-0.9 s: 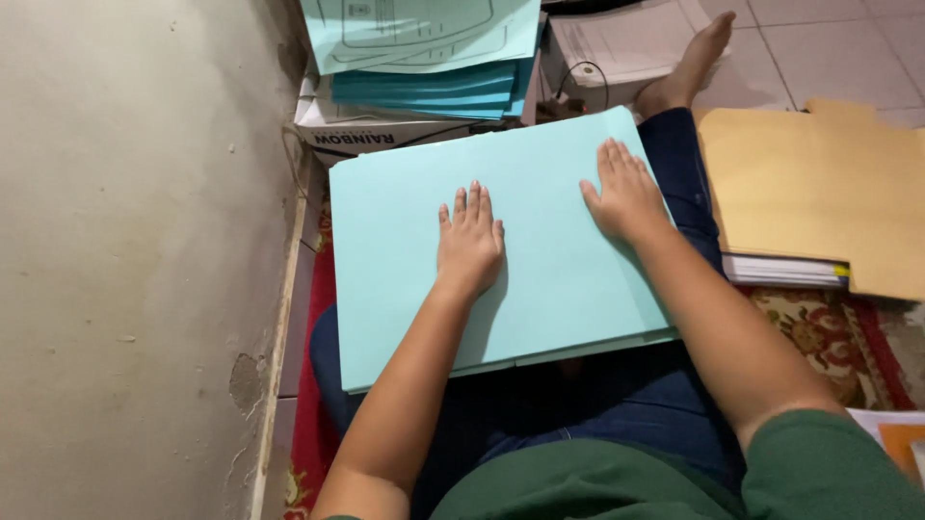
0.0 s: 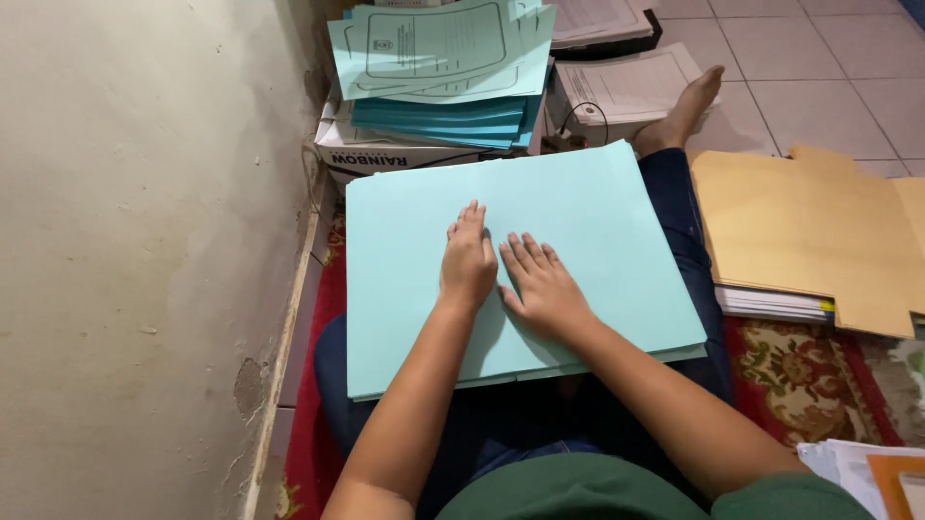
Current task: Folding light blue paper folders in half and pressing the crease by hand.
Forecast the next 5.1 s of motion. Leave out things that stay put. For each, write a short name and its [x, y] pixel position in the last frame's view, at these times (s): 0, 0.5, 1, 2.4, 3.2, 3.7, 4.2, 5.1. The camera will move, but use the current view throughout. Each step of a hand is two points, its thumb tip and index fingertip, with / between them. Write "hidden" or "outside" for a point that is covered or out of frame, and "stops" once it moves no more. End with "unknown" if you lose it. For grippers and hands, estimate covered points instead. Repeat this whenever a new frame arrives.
left hand: [483, 239]/[483, 208] [461, 237]/[462, 206] [478, 247]/[482, 221] [502, 220]/[486, 196] [533, 301]/[523, 264] [501, 220]/[487, 194] [445, 202]/[452, 184] [481, 211]/[468, 193]
right hand: [500, 289]/[503, 246] [464, 209]/[470, 176] [495, 274]/[496, 237] [612, 268]/[628, 235] [611, 267]/[629, 233] [607, 271]/[623, 237] [469, 297]/[472, 256] [534, 309]/[513, 303]

